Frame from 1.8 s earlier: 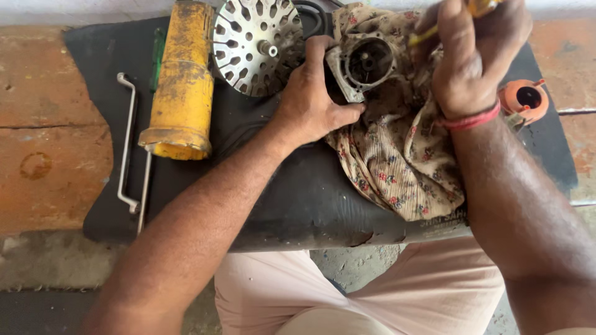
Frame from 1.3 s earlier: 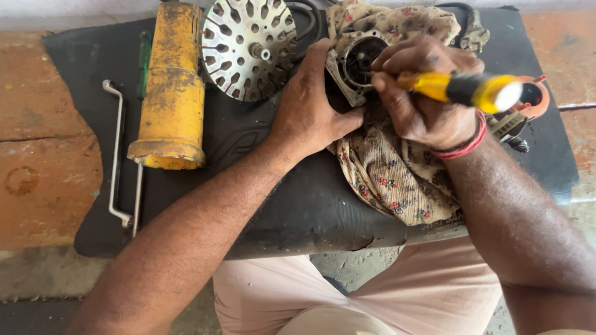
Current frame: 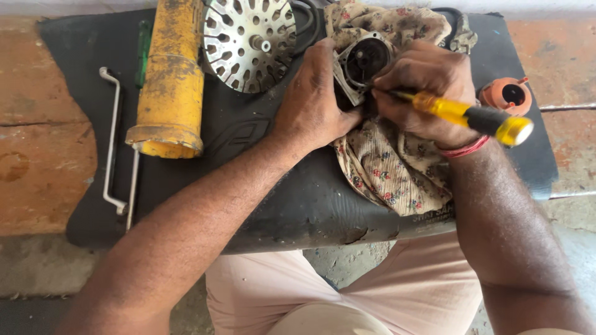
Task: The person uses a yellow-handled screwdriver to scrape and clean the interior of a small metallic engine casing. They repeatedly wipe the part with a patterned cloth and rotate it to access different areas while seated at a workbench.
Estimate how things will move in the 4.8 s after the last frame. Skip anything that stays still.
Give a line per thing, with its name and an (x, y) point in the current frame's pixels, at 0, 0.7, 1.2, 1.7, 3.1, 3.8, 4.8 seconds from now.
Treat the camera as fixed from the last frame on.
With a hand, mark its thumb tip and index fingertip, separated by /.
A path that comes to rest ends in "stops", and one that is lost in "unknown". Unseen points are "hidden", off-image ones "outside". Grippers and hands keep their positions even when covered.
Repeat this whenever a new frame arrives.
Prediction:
yellow-handled screwdriver: (438, 106) (431, 113) (427, 110) (421, 114) (397, 129) (408, 110) (427, 98)
left hand: (359, 108)/(331, 42) (353, 108)/(337, 38) (342, 104)/(340, 33) (340, 103)/(345, 33) (341, 98)/(342, 29) (341, 97)/(341, 29) (344, 101)/(364, 42)

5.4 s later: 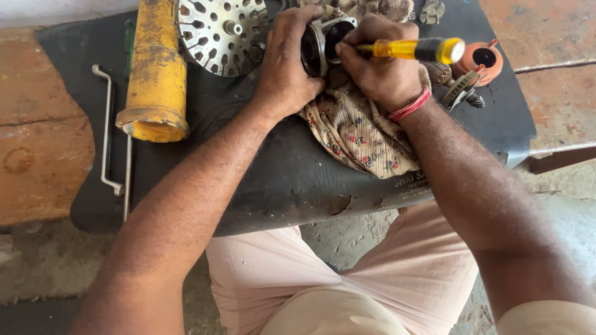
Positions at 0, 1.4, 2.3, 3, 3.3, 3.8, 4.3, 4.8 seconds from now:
yellow-handled screwdriver: (396, 49) (520, 66) (385, 44) (414, 20) (456, 12) (448, 21) (453, 211) (460, 19)
small metal engine casing: (327, 45) (324, 38) (315, 37) (316, 40) (318, 32) (316, 41) (321, 41) (320, 49)
floral patterned cloth: (361, 112) (361, 112) (361, 112) (361, 112) (361, 112) (361, 112) (367, 85) (365, 92)
left hand: (322, 76)/(319, 14) (316, 76)/(301, 6) (317, 74)/(300, 8) (317, 77)/(301, 8) (321, 74)/(297, 6) (323, 79)/(297, 9) (325, 76)/(301, 8) (316, 85)/(301, 13)
right hand: (347, 49)/(356, 50) (475, 51)/(479, 57) (334, 28)/(346, 28) (347, 19)/(350, 23) outside/(392, 4) (387, 21)/(387, 17) (407, 169)/(406, 162) (385, 31)/(387, 26)

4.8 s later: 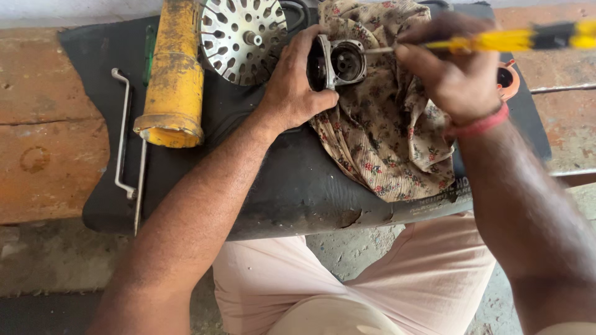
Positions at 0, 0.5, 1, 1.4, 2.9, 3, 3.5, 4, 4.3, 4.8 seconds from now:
yellow-handled screwdriver: (484, 42) (432, 47) (443, 41) (466, 26) (504, 84) (468, 170) (535, 191) (433, 60) (428, 48) (425, 100)
left hand: (331, 98)/(319, 27) (333, 97)/(322, 30) (330, 109)/(338, 31) (329, 104)/(334, 31) (329, 109)/(336, 36) (328, 107)/(334, 35) (330, 105)/(334, 32) (329, 107)/(342, 34) (327, 105)/(343, 37) (328, 105)/(339, 33)
right hand: (406, 51)/(408, 45) (373, 54)/(376, 51) (379, 51)/(388, 54) (417, 29)/(419, 30) (447, 63)/(448, 71) (426, 116)/(428, 114) (476, 176)/(476, 167) (374, 61)/(381, 57) (364, 62)/(379, 61) (374, 80)/(382, 84)

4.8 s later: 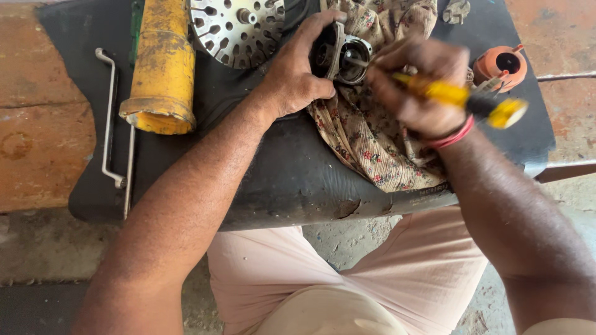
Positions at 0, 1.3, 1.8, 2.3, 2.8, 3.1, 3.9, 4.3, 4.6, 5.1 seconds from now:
yellow-handled screwdriver: (433, 89) (433, 29) (470, 171) (528, 103) (434, 22) (471, 37) (505, 18) (462, 168) (458, 232) (496, 58)
floral patterned cloth: (377, 107) (377, 107) (392, 99) (388, 105) (388, 105) (388, 105) (388, 105) (386, 102) (386, 103) (380, 109)
left hand: (329, 93)/(342, 14) (332, 92)/(347, 15) (325, 91)/(339, 16) (318, 67)/(333, 4) (313, 70)/(341, 16) (304, 52)/(337, 11) (309, 56)/(341, 12) (307, 56)/(337, 10) (310, 58)/(340, 11) (305, 50)/(337, 16)
right hand: (379, 66)/(387, 71) (376, 47)/(385, 46) (443, 131)/(447, 128) (468, 89)/(484, 91) (376, 38)/(383, 33) (393, 36)/(403, 23) (450, 8)/outside (433, 130)/(432, 126) (429, 196)/(429, 190) (439, 59)/(448, 53)

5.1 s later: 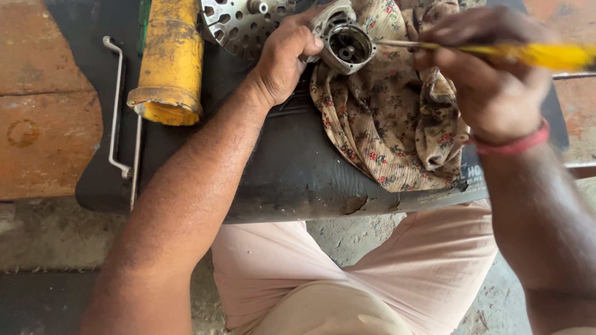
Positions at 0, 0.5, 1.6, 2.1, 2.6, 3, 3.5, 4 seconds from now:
yellow-handled screwdriver: (508, 52) (444, 24) (477, 42) (467, 46) (478, 42) (484, 44) (509, 36) (484, 162)
small metal engine casing: (344, 40) (348, 56) (338, 38) (348, 55) (344, 48) stops
left hand: (311, 43)/(345, 9) (329, 58)/(355, 16) (308, 28)/(319, 41) (321, 50)/(350, 24) (318, 40)/(343, 39) (318, 35)/(340, 21) (319, 43)/(346, 38) (323, 45)/(349, 38)
right hand: (449, 53)/(458, 47) (391, 42)/(399, 36) (416, 21)/(422, 24) (401, 53)/(411, 53) (408, 53)/(418, 44) (416, 39)/(431, 33) (454, 17)/(457, 15) (455, 111)/(448, 111)

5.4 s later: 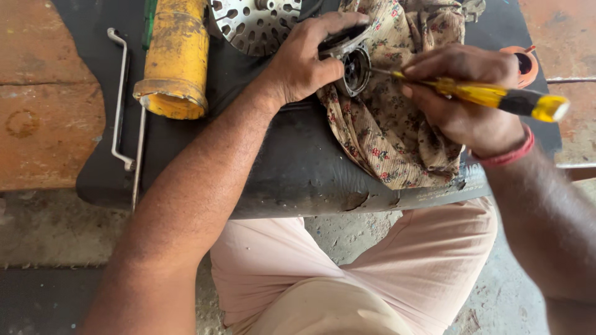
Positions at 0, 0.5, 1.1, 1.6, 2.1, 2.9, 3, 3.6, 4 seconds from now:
yellow-handled screwdriver: (461, 90) (468, 49) (443, 100) (448, 79) (452, 83) (415, 248) (459, 255) (482, 58) (454, 53)
small metal engine casing: (350, 58) (353, 62) (351, 63) (349, 64) (354, 61) (349, 58) (349, 53) (352, 43) (360, 34)
left hand: (335, 75)/(361, 22) (340, 74)/(367, 24) (342, 72)/(366, 22) (339, 76)/(362, 25) (344, 74)/(364, 20) (336, 53)/(350, 3) (333, 48)/outside (340, 11)/outside outside
right hand: (399, 77)/(408, 69) (404, 68)/(410, 63) (395, 89)/(398, 87) (403, 83)/(407, 77) (401, 82)/(405, 81) (391, 204)/(394, 199) (400, 220)/(405, 215) (426, 60)/(432, 53) (407, 48)/(411, 43)

